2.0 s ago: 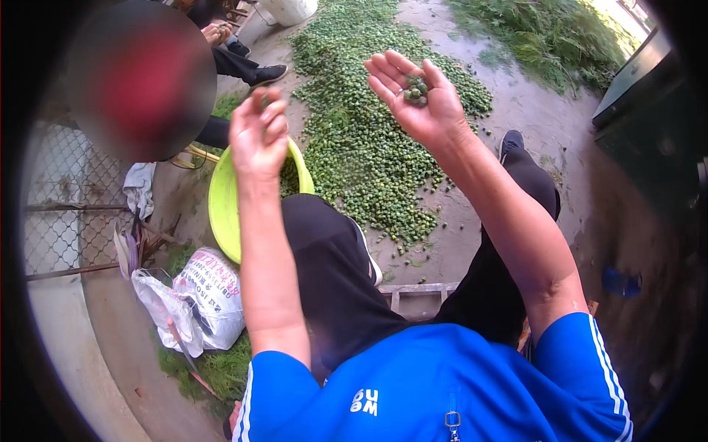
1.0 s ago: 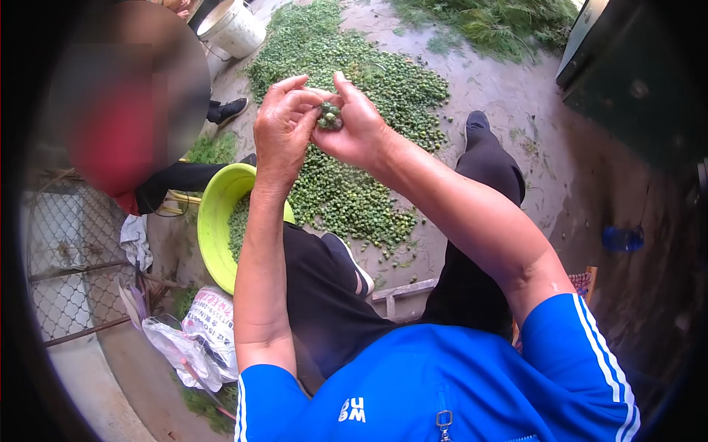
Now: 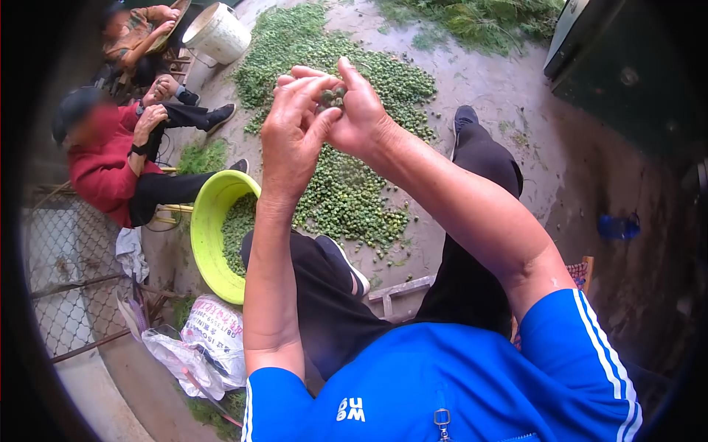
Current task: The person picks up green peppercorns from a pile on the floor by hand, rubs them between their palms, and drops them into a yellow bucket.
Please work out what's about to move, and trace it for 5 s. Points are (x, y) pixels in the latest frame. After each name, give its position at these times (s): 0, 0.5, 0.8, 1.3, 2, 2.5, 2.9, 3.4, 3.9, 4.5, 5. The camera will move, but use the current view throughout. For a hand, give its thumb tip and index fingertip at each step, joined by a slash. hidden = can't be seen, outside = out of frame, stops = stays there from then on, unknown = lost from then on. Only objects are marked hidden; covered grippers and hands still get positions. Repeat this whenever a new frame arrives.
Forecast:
handful of green peppercorns: (332, 98) (326, 114) (322, 124) (324, 120) (319, 119) (317, 127) (315, 128) (315, 128) (315, 127) (292, 141) hidden
left hand: (333, 106)/(330, 82) (333, 125)/(326, 105) (330, 127)/(328, 115) (266, 116)/(274, 101) (256, 113)/(267, 97) (305, 119)/(303, 107) (297, 117)/(300, 114) (313, 108)/(324, 104) (283, 120)/(310, 119) (261, 126)/(286, 116) (217, 284)/(231, 280)

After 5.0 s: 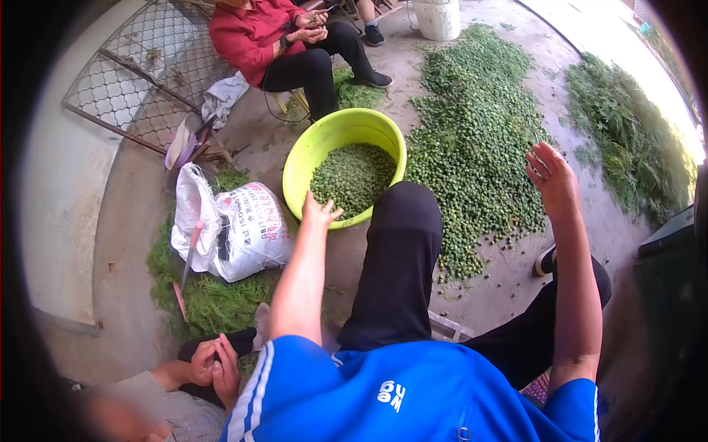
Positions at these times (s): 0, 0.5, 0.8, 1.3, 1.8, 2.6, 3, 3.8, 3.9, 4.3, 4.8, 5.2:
handful of green peppercorns: hidden hidden hidden hidden hidden (478, 171) (551, 167) (547, 158) (546, 158) (541, 164) (534, 163) (535, 163)
left hand: (307, 189)/(317, 196) (346, 112)/(354, 111) (480, 128)/(481, 127) (475, 187)/(473, 184) (486, 183)/(491, 168) (476, 157)/(482, 162) (546, 124)/(560, 143) (550, 150)/(560, 136) (550, 147)/(557, 137) (542, 134)/(543, 129) (552, 130)/(551, 131) (543, 143)/(547, 134)
right hand: (555, 151)/(541, 144) (569, 161)/(556, 153) (588, 172)/(574, 160) (632, 188)/(623, 171) (624, 189)/(614, 173) (592, 170)/(579, 159) (568, 155)/(553, 141) (564, 143)/(552, 134) (562, 142)/(551, 135) (551, 140)/(544, 138) (547, 139)/(539, 137) (553, 142)/(543, 142)

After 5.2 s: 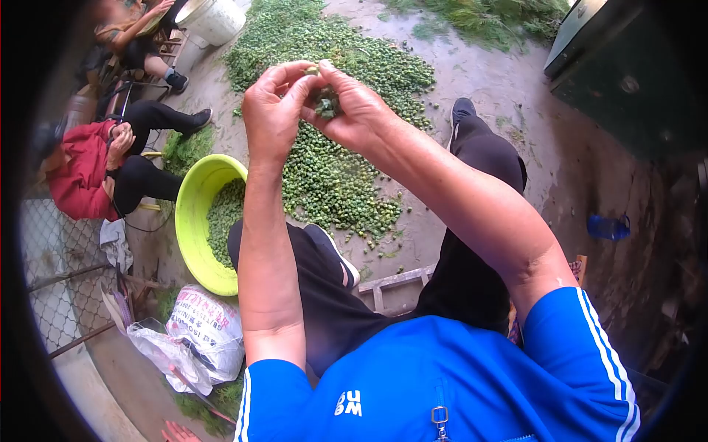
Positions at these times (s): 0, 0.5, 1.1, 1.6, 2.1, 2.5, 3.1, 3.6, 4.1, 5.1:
handful of green peppercorns: (325, 103) (337, 93) (336, 105) (330, 95) (336, 77) (335, 80) (342, 84) (336, 78) (331, 82) hidden
left hand: (311, 78)/(310, 62) (272, 72)/(274, 59) (332, 90)/(332, 81) (276, 68)/(289, 57) (275, 76)/(277, 66) (338, 95)/(329, 75) (333, 93)/(329, 80) (276, 81)/(302, 65) (301, 82)/(299, 70) (237, 87)/(268, 62)
right hand: (330, 63)/(315, 73) (348, 57)/(310, 68) (342, 62)/(321, 72) (339, 58)/(306, 68) (358, 44)/(316, 47) (355, 43)/(310, 50) (357, 52)/(320, 56) (361, 49)/(322, 52) (351, 51)/(310, 55) (288, 81)/(289, 88)

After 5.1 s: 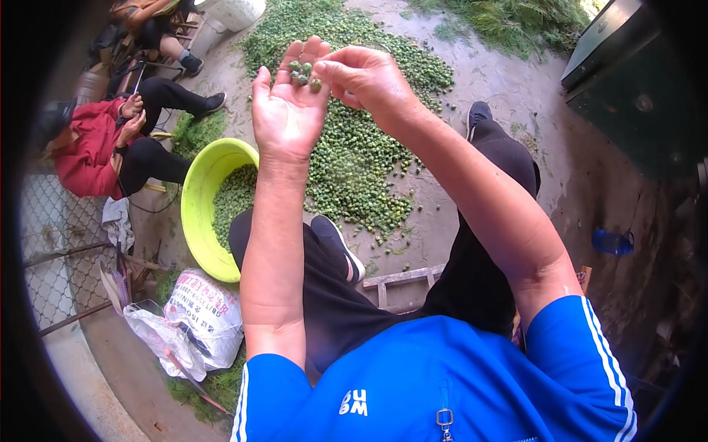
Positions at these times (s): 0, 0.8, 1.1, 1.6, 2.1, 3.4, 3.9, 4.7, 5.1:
handful of green peppercorns: hidden (345, 74) (347, 75) (342, 84) (342, 85) (342, 90) (347, 84) (355, 85) (349, 84)
left hand: (264, 67)/(298, 45) (174, 132)/(170, 122) (313, 73)/(316, 58) (320, 76)/(320, 69) (323, 78)/(324, 68) (323, 77)/(320, 70) (342, 91)/(340, 71) (345, 93)/(345, 75) (365, 96)/(354, 72)
right hand: (320, 66)/(319, 72) (372, 38)/(312, 43) (380, 33)/(318, 41) (368, 39)/(308, 53) (368, 39)/(307, 54) (359, 47)/(308, 61) (369, 43)/(314, 53) (380, 41)/(324, 47) (375, 40)/(319, 50)

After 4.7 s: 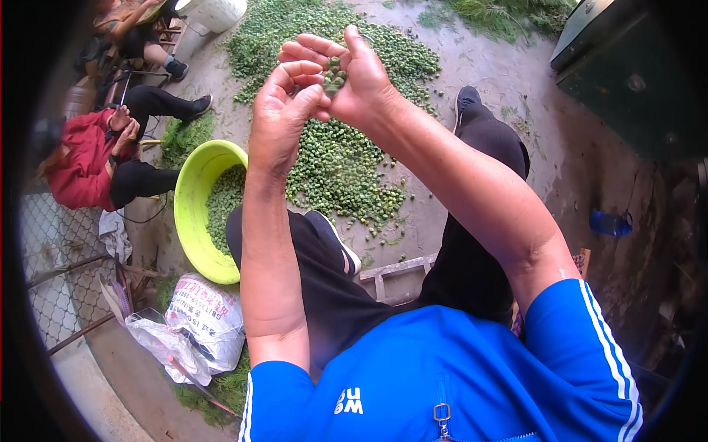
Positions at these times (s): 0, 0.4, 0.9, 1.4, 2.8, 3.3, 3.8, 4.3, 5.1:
handful of green peppercorns: (333, 76) (327, 75) (327, 75) (297, 79) hidden (270, 92) (210, 127) hidden hidden
left hand: (321, 85)/(319, 66) (342, 86)/(330, 62) (346, 73)/(340, 57) (286, 64)/(298, 51) (304, 70)/(298, 61) (266, 76)/(270, 69) (191, 109)/(206, 101) (175, 158)/(176, 154) (361, 112)/(358, 98)
right hand: (356, 29)/(299, 40) (350, 29)/(294, 44) (355, 30)/(299, 42) (356, 27)/(298, 37) (311, 57)/(311, 64) (383, 16)/(366, 29) (482, 8)/outside (453, 7)/outside outside

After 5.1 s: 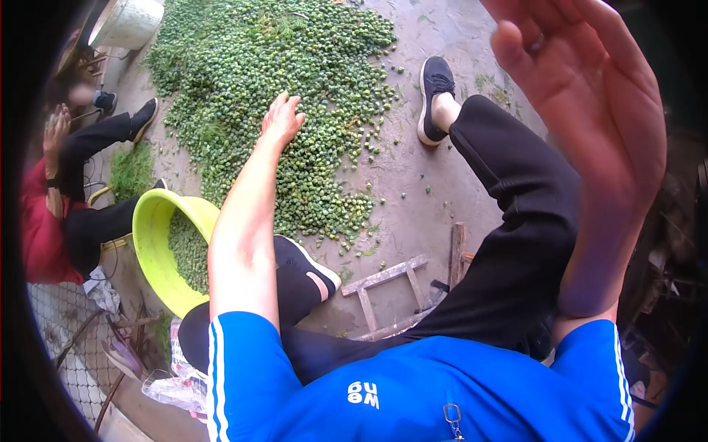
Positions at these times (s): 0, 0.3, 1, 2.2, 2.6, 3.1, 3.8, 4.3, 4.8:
handful of green peppercorns: hidden hidden (260, 162) (248, 172) (260, 126) (235, 124) (222, 99) (234, 106) (228, 100)
left hand: (303, 117)/(297, 98) (315, 138)/(310, 119) (251, 153)/(255, 146) (75, 272)/(114, 219) (66, 255)/(90, 215) (81, 215)/(88, 175) (229, 189)/(172, 134) (206, 174)/(196, 143) (95, 190)/(104, 164)
right hand: outside outside outside/(314, 3) (241, 119)/(205, 141) (273, 44)/(194, 66) (264, 40)/(182, 61) (250, 15)/(151, 50) (256, 36)/(161, 68) (260, 25)/(164, 57)

